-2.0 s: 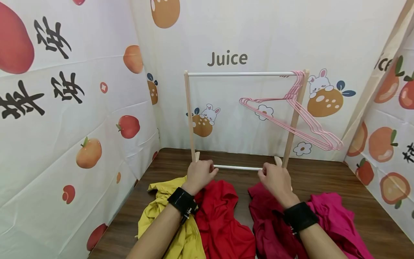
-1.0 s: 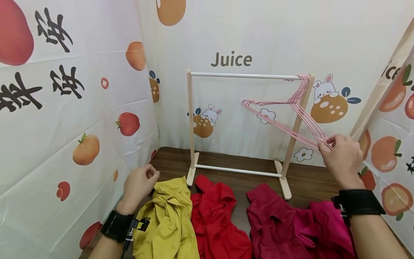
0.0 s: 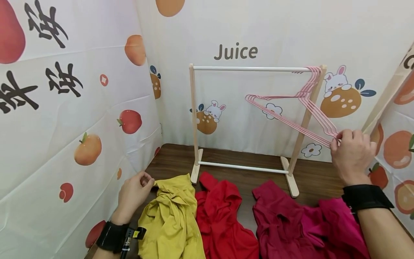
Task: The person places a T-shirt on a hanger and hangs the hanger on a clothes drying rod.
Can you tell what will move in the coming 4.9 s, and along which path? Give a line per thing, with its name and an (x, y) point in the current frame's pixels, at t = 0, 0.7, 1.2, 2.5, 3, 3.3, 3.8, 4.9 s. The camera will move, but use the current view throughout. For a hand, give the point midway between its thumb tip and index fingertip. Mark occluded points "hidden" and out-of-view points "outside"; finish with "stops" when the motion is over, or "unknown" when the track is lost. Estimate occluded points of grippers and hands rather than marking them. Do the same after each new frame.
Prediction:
yellow T-shirt: (172, 218) (172, 218) (175, 218) (183, 217) (183, 213) (187, 213) (191, 214) (197, 211)
pink hanger: (299, 112) (294, 112) (292, 104) (261, 172) (254, 177) (252, 174) (246, 174) (223, 177)
left hand: (150, 182) (152, 192) (168, 190) (177, 161) (180, 153) (182, 154) (185, 155) (204, 164)
right hand: (343, 137) (345, 139) (340, 139) (338, 208) (331, 216) (331, 215) (323, 218) (293, 217)

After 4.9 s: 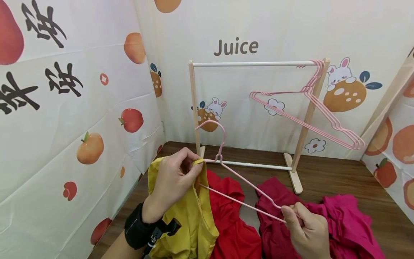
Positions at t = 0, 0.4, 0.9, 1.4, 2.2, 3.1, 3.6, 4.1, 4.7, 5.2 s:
yellow T-shirt: (188, 214) (189, 214) (191, 219) (188, 218) (189, 221) (202, 213) (207, 213) (208, 213) (210, 217) (208, 218)
pink hanger: (221, 176) (222, 176) (215, 183) (207, 176) (212, 181) (189, 173) (192, 177) (189, 176) (192, 183) (195, 189)
left hand: (201, 163) (205, 163) (212, 170) (195, 158) (196, 161) (179, 165) (183, 172) (177, 174) (181, 182) (182, 191)
right hand: (291, 218) (293, 218) (286, 219) (278, 220) (219, 252) (266, 220) (275, 216) (276, 216) (277, 213) (271, 206)

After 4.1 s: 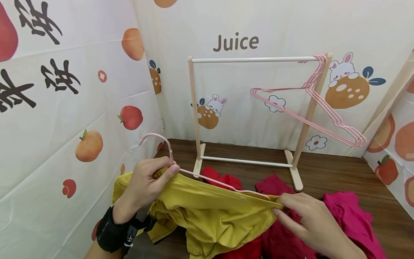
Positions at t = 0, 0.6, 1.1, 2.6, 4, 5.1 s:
pink hanger: (188, 175) (190, 181) (194, 188) (201, 185) (206, 177) (215, 169)
left hand: (176, 173) (180, 181) (181, 189) (191, 184) (176, 179) (144, 173)
right hand: (275, 215) (276, 212) (271, 205) (244, 193) (256, 198) (283, 202)

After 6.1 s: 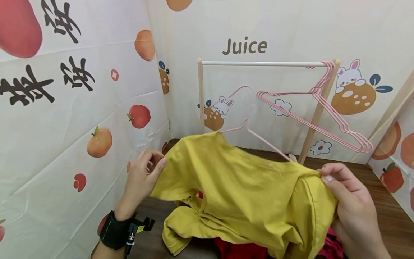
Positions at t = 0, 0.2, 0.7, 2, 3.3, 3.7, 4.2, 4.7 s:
yellow T-shirt: (239, 194) (251, 180) (246, 154) (192, 170) (200, 166) stops
pink hanger: (245, 140) (266, 121) (266, 85) (208, 86) (205, 100) stops
left hand: (164, 162) (168, 167) (171, 171) (172, 174) (198, 183) (197, 186) (193, 187) (195, 190)
right hand: (325, 174) (332, 159) (317, 117) (210, 110) (279, 131) (345, 128) (361, 133) (353, 136)

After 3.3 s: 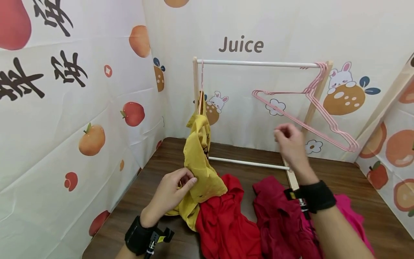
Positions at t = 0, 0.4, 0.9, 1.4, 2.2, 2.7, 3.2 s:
red T-shirt: (228, 222) (228, 222) (228, 222) (228, 222) (228, 222) (228, 222) (238, 220)
left hand: (194, 182) (193, 185) (190, 186) (192, 189) (232, 195) (250, 192) (241, 198)
right hand: (275, 130) (337, 128) (351, 133) (344, 136) (345, 140) (334, 151) (329, 152)

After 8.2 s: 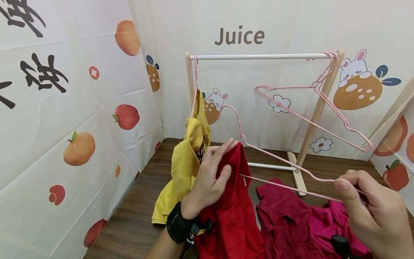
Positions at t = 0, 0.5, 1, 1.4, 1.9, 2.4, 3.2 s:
red T-shirt: (231, 210) (228, 214) (229, 212) (227, 212) (222, 211) (226, 213) (264, 214)
pink hanger: (252, 162) (244, 173) (238, 167) (240, 168) (239, 169) (233, 167) (232, 164)
left hand: (231, 154) (230, 157) (218, 150) (218, 152) (217, 153) (213, 149) (215, 150)

